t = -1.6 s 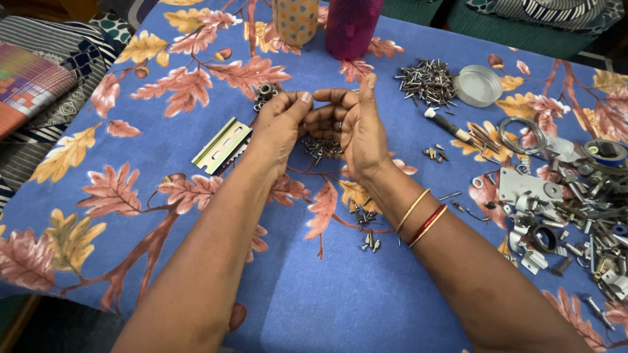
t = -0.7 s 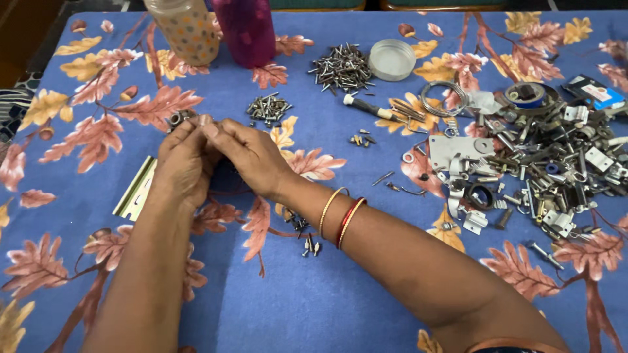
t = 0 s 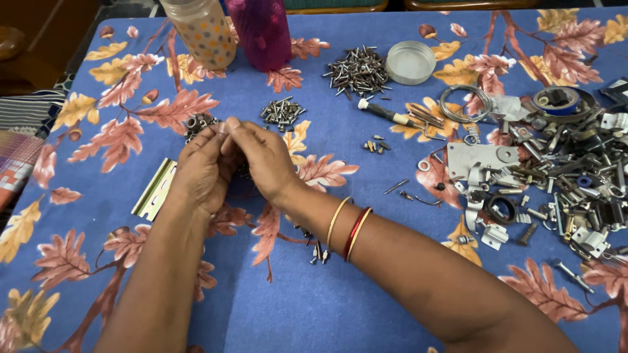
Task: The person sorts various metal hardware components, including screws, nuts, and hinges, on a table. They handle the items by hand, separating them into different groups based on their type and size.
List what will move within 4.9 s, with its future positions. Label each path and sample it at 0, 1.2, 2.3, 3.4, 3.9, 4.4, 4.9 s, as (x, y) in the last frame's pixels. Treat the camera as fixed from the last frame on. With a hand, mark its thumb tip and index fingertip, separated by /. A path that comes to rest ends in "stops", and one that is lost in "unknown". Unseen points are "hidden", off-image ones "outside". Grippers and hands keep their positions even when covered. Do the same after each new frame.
left hand: (223, 128)/(228, 130) (138, 106)/(145, 106) (167, 105)/(175, 106) (295, 171)/(299, 174) (307, 177)/(299, 175) (305, 225)/(308, 206) (304, 219)/(300, 211)
right hand: (234, 123)/(227, 150) (256, 166)/(253, 157) (250, 168)/(250, 159) (304, 179)/(300, 166) (373, 165)/(373, 163) (339, 219)/(339, 201) (335, 218)/(331, 203)

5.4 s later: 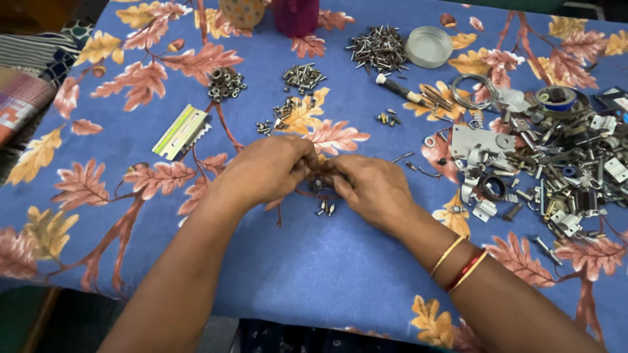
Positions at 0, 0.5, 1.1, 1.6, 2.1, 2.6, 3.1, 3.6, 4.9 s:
few stubby metal screws: (326, 208) (326, 208) (326, 208) (326, 208) (342, 205) (393, 107) (386, 114) stops
left hand: (304, 171)/(310, 164) (311, 198)/(316, 177) (309, 159)/(317, 152) (300, 167)/(298, 157) (335, 198)/(331, 181) (331, 144)/(323, 140) (375, 100)/(377, 93) (318, 130)/(322, 118) (307, 151)/(314, 144)
right hand: (332, 178)/(327, 164) (367, 151)/(355, 151) (343, 200)/(337, 188) (353, 186)/(353, 187) (349, 211)/(348, 197) (397, 108)/(400, 101) (391, 156)/(384, 151) (343, 202)/(331, 187) (364, 149)/(364, 155)

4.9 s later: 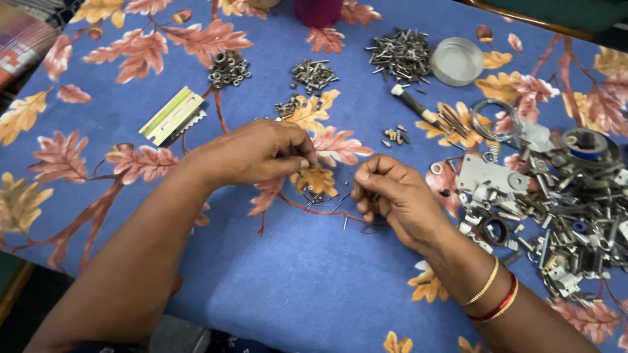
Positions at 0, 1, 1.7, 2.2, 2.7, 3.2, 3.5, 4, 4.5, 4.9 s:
left hand: (302, 166)/(311, 159) (322, 152)/(334, 142) (295, 193)/(310, 180) (307, 175)/(313, 166) (305, 200)/(320, 190) (312, 221)/(307, 199) (299, 210)/(299, 202) (325, 211)/(333, 198) (326, 208)/(332, 200) (317, 200)/(326, 191)
right hand: (363, 173)/(362, 179) (353, 187)/(340, 175) (358, 172)/(351, 177) (367, 174)/(363, 163) (354, 202)/(346, 191) (344, 213)/(335, 196) (348, 211)/(351, 198) (350, 225)/(347, 205) (355, 229)/(351, 222) (348, 238)/(345, 224)

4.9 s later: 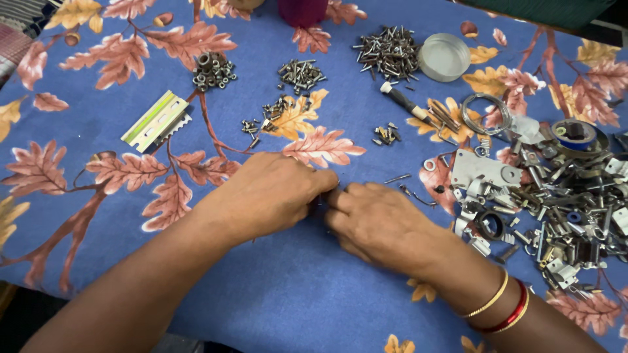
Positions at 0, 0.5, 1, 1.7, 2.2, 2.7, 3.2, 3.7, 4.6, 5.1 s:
bunch of thin nails: hidden hidden (351, 199) hidden hidden (352, 199) (383, 168) (382, 168) (382, 168) (363, 191)
left hand: (309, 201)/(318, 191) (315, 206)/(324, 179) (343, 190)/(344, 168) (283, 180)/(294, 177) (300, 187)/(298, 179) (334, 191)/(327, 179) (360, 238)/(366, 222) (361, 230)/(362, 220) (362, 231)/(356, 229) (355, 181)/(364, 171)
right hand: (342, 239)/(338, 225) (368, 183)/(355, 186) (358, 167)/(333, 183) (353, 176)/(341, 187) (347, 181)/(336, 191) (368, 159)/(334, 181) (391, 135)/(363, 149) (383, 138)/(357, 149) (382, 140)/(356, 150) (371, 148)/(339, 180)

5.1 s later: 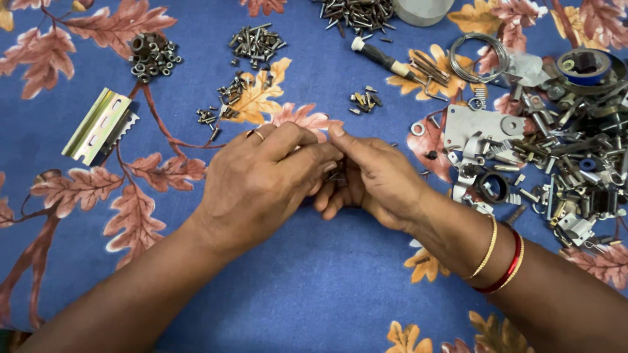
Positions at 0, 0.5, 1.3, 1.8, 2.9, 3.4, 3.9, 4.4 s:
bunch of thin nails: (337, 176) (369, 137) (364, 141) (362, 148) hidden (314, 84) stops
left hand: (324, 168)/(332, 156) (328, 207)/(329, 192) (343, 188)/(337, 176) (335, 209)/(336, 199) (318, 229)/(324, 226) stops
right hand: (342, 125)/(313, 165) (373, 98)/(344, 118) (362, 107)/(335, 125) (352, 133)/(335, 126) (327, 85)/(315, 77) (357, 77)/(341, 58) (347, 89)/(328, 86) (351, 54)/(338, 47)

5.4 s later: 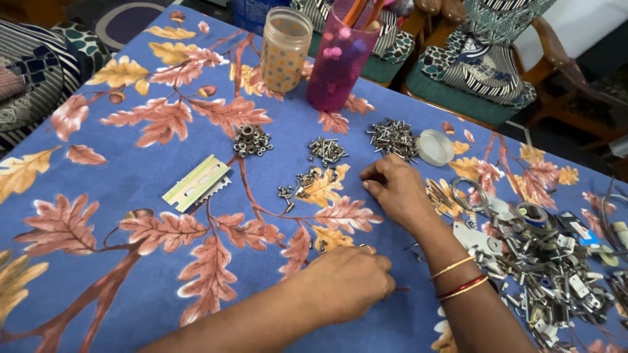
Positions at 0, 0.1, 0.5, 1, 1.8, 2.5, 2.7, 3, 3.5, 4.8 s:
left hand: (374, 293)/(377, 291) (374, 294)/(373, 293) (367, 290)/(372, 293) (370, 261)/(378, 253) (386, 247)/(389, 232) (356, 250)/(358, 243) (354, 252)/(357, 245) (349, 263)/(350, 253) (343, 262)/(343, 251) (284, 163)/(293, 154)
right hand: (365, 185)/(365, 175) (364, 185)/(366, 172) (373, 199)/(372, 182) (383, 258)/(374, 247) (377, 256)/(380, 248) (379, 272)/(376, 258) (383, 273)/(375, 254) (384, 262)/(384, 254) (390, 259)/(389, 259) (398, 240)/(396, 240)

